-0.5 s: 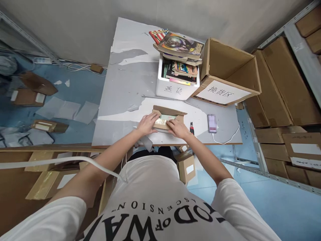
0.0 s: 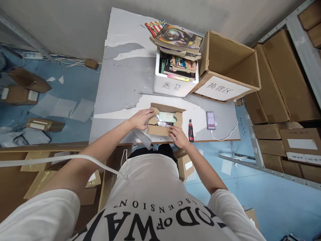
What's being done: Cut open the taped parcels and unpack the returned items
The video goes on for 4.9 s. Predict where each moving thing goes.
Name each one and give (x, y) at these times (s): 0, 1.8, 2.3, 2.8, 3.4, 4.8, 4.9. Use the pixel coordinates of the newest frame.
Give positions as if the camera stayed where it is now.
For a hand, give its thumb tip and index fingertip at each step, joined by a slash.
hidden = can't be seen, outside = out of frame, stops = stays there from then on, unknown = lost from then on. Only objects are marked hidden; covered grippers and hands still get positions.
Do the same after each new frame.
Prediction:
crumpled white printed packing paper: (162, 124) (163, 127) (162, 127) (161, 127) (164, 127) (123, 115) (124, 114)
right hand: (171, 133)/(168, 132) (158, 127)/(163, 129) (161, 127)/(163, 127) (162, 127)/(160, 129) (168, 124)/(166, 125) (168, 110)/(164, 107) (175, 119)/(171, 118)

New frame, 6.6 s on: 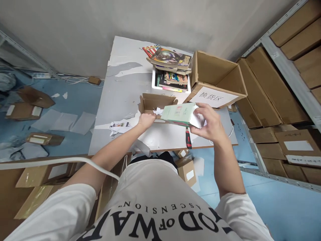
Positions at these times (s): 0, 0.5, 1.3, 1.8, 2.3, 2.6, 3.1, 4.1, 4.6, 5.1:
pale green product box: (181, 114) (164, 132) (164, 132) (165, 135) (165, 136) (167, 136) (167, 139) (167, 141) (168, 151) (168, 151)
light blue bottle with silver lid: hidden hidden hidden (165, 131) (164, 131) (166, 130) (166, 134) (173, 122) stops
left hand: (151, 118)/(153, 117) (154, 117)/(157, 110) (167, 140)/(164, 121) (163, 138)/(164, 124) (164, 138)/(165, 124) (165, 139)/(167, 124) (166, 140)/(167, 129) (166, 142)/(166, 129) (164, 143)/(163, 126) (165, 141)/(161, 130)
right hand: (189, 126)/(189, 113) (164, 139)/(161, 131) (166, 137)/(165, 127) (169, 136)/(167, 134) (166, 135)/(166, 127) (168, 134)/(169, 126) (167, 136)/(168, 129) (181, 113)/(179, 102) (184, 96)/(176, 100) (182, 99)/(174, 95)

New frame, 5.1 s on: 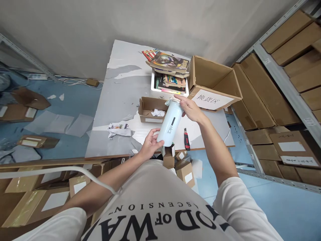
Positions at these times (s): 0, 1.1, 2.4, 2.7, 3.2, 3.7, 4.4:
pale green product box: (169, 153) (169, 153) (170, 142) (170, 142) (167, 142) (169, 141) (165, 138)
light blue bottle with silver lid: (171, 122) (167, 118) hidden (180, 136) (176, 132) (173, 137) (162, 135)
left hand: (164, 142)/(160, 131) (165, 140)/(157, 130) (168, 145)/(164, 132) (167, 144)/(165, 133) (162, 140)/(161, 132) (169, 147)/(165, 132) (164, 142)/(162, 130)
right hand: (181, 101)/(172, 97) (172, 101)/(173, 98) unknown

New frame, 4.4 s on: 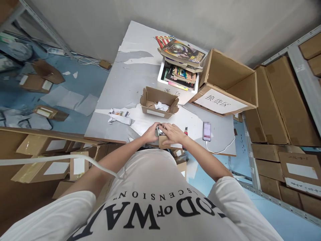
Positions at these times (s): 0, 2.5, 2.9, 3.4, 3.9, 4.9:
small brown cardboard mailer box: (159, 103) (159, 103) (159, 103) (161, 119) (161, 121) (164, 122)
pale green product box: (161, 134) (208, 85) (210, 83) stops
left hand: (161, 138)/(161, 125) (147, 133)/(144, 129) (143, 115)/(138, 106) (147, 121)/(145, 119) (143, 127)/(144, 123) (155, 124)/(148, 117)
right hand: (162, 145)/(159, 128) (207, 79)/(207, 83) (188, 107)/(188, 102) (176, 122)/(174, 124) (177, 134)/(176, 131) (180, 126)/(180, 130)

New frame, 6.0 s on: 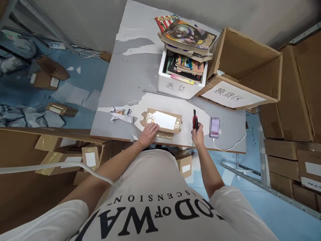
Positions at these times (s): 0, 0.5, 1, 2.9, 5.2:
red and black utility knife: (195, 121) (157, 120) (188, 128) (191, 134) (191, 134)
left hand: (156, 134)/(160, 127) (155, 135)/(161, 126) (156, 132)/(162, 126) (133, 119)/(120, 111) (197, 153)/(195, 147)
right hand: (194, 130)/(197, 122) (168, 123)/(157, 118) (199, 131)/(186, 127) (175, 127)/(177, 121) (208, 161)/(212, 157)

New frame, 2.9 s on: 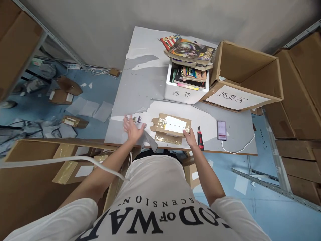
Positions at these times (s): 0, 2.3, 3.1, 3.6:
left hand: (144, 125)/(133, 118) (208, 154)/(205, 149) (109, 175)/(104, 165) (52, 225)/(59, 215)
right hand: (184, 130)/(185, 125) (220, 163)/(223, 159) (145, 137)/(143, 127) (87, 173)/(86, 164)

